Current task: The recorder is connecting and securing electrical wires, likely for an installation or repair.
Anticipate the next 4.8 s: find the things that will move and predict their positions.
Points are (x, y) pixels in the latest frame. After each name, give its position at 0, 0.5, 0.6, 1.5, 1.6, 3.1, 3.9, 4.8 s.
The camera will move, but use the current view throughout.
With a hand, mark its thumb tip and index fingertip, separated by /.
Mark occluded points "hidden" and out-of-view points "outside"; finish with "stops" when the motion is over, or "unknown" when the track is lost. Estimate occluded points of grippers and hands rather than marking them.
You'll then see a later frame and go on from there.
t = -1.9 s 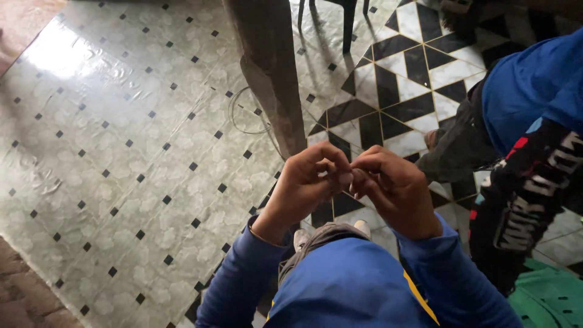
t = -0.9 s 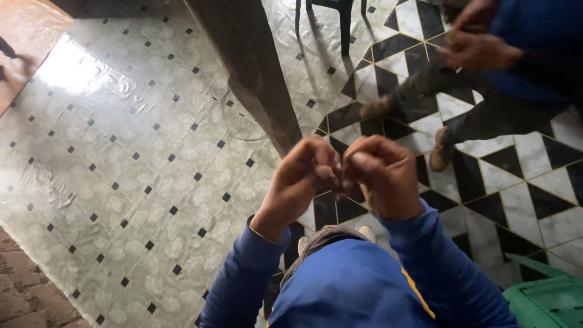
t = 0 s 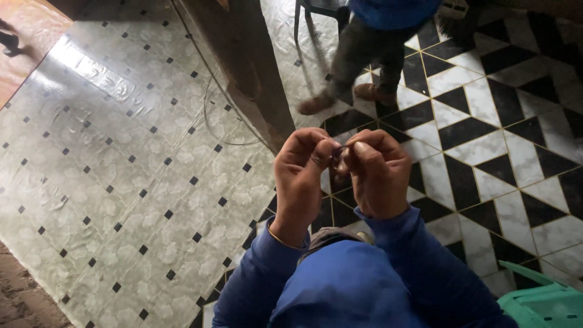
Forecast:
thin black cable: (339, 150) (336, 144) (338, 145) (337, 133) (338, 133) (342, 146) hidden (291, 100)
yellow and black pliers: hidden hidden hidden hidden hidden hidden (70, 176) (290, 193)
left hand: (328, 144)/(328, 139) (306, 140)/(313, 138) (306, 141)/(312, 139) (325, 149)/(325, 139) (327, 143)/(326, 138) (327, 169)/(327, 153) unknown
right hand: (361, 144)/(354, 144) (376, 138)/(368, 137) (378, 137)/(369, 137) (389, 109)/(378, 104) (393, 102)/(380, 100) (251, 177)/(250, 176) (73, 184)/(68, 175) (280, 205)/(283, 183)

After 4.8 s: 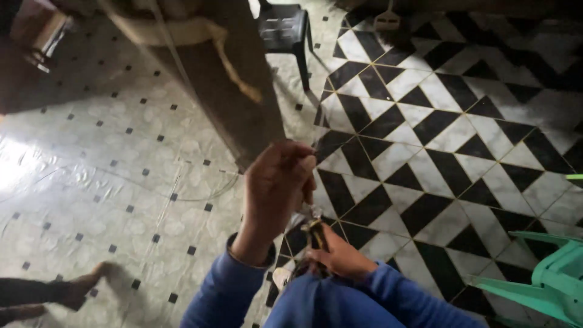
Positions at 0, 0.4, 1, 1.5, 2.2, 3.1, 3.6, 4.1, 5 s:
thin black cable: (314, 146) (333, 166) (333, 171) (335, 176) (337, 175) (332, 184) (333, 186) (331, 180) (334, 171)
yellow and black pliers: (316, 233) (370, 206) (367, 203) (371, 205) (371, 205) (387, 121) (398, 113) (437, 142) (420, 149)
left hand: (308, 162)/(309, 155) (323, 182)/(327, 171) (326, 189)/(329, 176) (327, 190)/(327, 177) (330, 190)/(330, 178) (323, 196)/(328, 185) (324, 197)/(328, 190) (328, 188)/(327, 176) (329, 184)/(325, 178)
right hand: (310, 250)/(305, 225) (359, 230)/(371, 219) (357, 233)/(361, 222) (357, 230)/(363, 221) (360, 231)/(370, 228) (355, 169)/(349, 153) (350, 148)/(352, 151) (374, 170)/(388, 161) (360, 171)/(368, 165)

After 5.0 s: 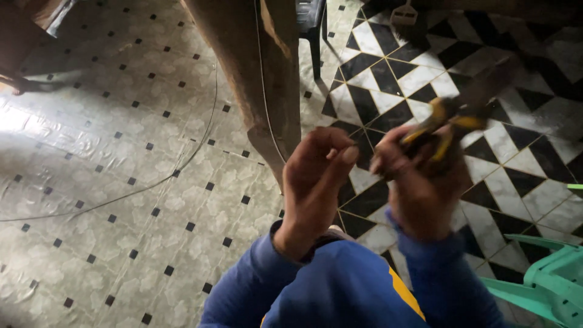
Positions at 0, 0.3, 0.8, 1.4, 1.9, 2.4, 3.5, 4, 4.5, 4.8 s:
thin black cable: (359, 140) (352, 134) (363, 138) (366, 137) (365, 136) (365, 137) (363, 149) (368, 141) (358, 143) (343, 143)
yellow and black pliers: (451, 120) (456, 136) (388, 175) (390, 171) (389, 172) (385, 171) (437, 95) (447, 86) (529, 81) (433, 165)
left hand: (353, 153)/(349, 147) (346, 148)/(345, 140) (355, 151)/(353, 139) (360, 151)/(357, 140) (356, 150)/(355, 145) (359, 149)/(358, 137) (355, 157)/(355, 150) (358, 147)/(360, 143) (354, 151)/(356, 147) (339, 153)/(338, 147)
right hand: (386, 142)/(394, 136) (397, 157)/(402, 151) (372, 193)/(382, 188) (372, 190)/(383, 185) (371, 189)/(383, 186) (371, 189)/(376, 184) (386, 127)/(387, 122) (396, 120)/(386, 120) (465, 93)/(464, 97) (417, 167)/(422, 169)

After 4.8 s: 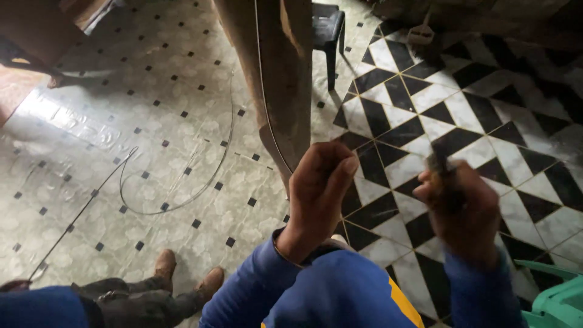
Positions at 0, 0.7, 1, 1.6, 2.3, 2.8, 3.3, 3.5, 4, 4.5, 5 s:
thin black cable: (354, 152) (373, 157) (376, 158) (381, 160) (383, 160) (377, 159) (385, 170) (389, 173) (388, 175) stops
yellow and black pliers: (444, 178) (401, 183) (403, 182) (408, 186) (408, 190) (412, 184) (417, 175) (418, 179) stops
left hand: (349, 161)/(349, 156) (363, 167)/(363, 157) (368, 167)/(366, 158) (372, 169)/(371, 161) (376, 169)/(374, 162) (369, 164)/(369, 158) (375, 177)/(375, 167) (378, 179)/(379, 170) (380, 181)/(382, 172) stops
right hand: (428, 179)/(432, 181) (380, 198)/(397, 187) (384, 200)/(397, 191) (387, 205)/(397, 194) (388, 208)/(400, 200) (391, 198)/(400, 193) (414, 182)/(430, 182) (410, 185)/(432, 187) (405, 189)/(431, 187) (402, 188)/(425, 187) (404, 190)/(427, 189)

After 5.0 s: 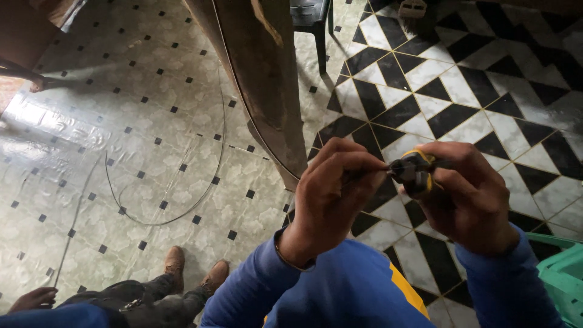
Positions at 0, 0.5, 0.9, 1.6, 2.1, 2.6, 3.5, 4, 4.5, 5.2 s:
thin black cable: (387, 169) (389, 169) (391, 167) hidden hidden hidden (250, 183) (229, 158) (266, 127) (270, 136)
yellow and black pliers: (417, 172) (419, 173) (421, 173) (397, 154) hidden hidden (196, 264) hidden hidden hidden
left hand: (378, 175)/(379, 166) (382, 177)/(382, 166) (383, 176)/(383, 165) (360, 161)/(356, 152) (185, 283)/(135, 279) (234, 300)/(226, 285) (218, 185)/(234, 182) (234, 166)/(245, 161) (262, 146)/(272, 139) (263, 144)/(258, 138)
right hand: (401, 180)/(425, 178) (399, 186)/(420, 177) (406, 180)/(425, 178) (402, 177)/(404, 163) unknown

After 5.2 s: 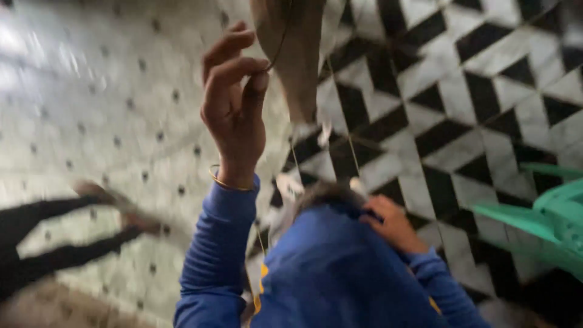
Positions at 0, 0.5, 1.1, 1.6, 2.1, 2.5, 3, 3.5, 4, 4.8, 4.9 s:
left hand: (264, 75)/(257, 68) (319, 215)/(318, 197) (321, 212)/(332, 202) (322, 205)/(336, 191) (336, 199)/(347, 192) (339, 198)/(350, 190) (345, 198)/(357, 190) (345, 199)/(358, 191) (342, 191)/(356, 186) (336, 192)/(344, 187) (334, 191)/(341, 187)
right hand: (362, 219)/(364, 207) (362, 230)/(375, 226) (364, 226)/(349, 220) (349, 205)/(350, 197) (360, 217)/(354, 210) (348, 225)/(349, 223) (358, 222)/(359, 220) (356, 211)/(349, 205) (364, 214)/(361, 205) (347, 224)/(346, 224) (341, 225)/(340, 225)

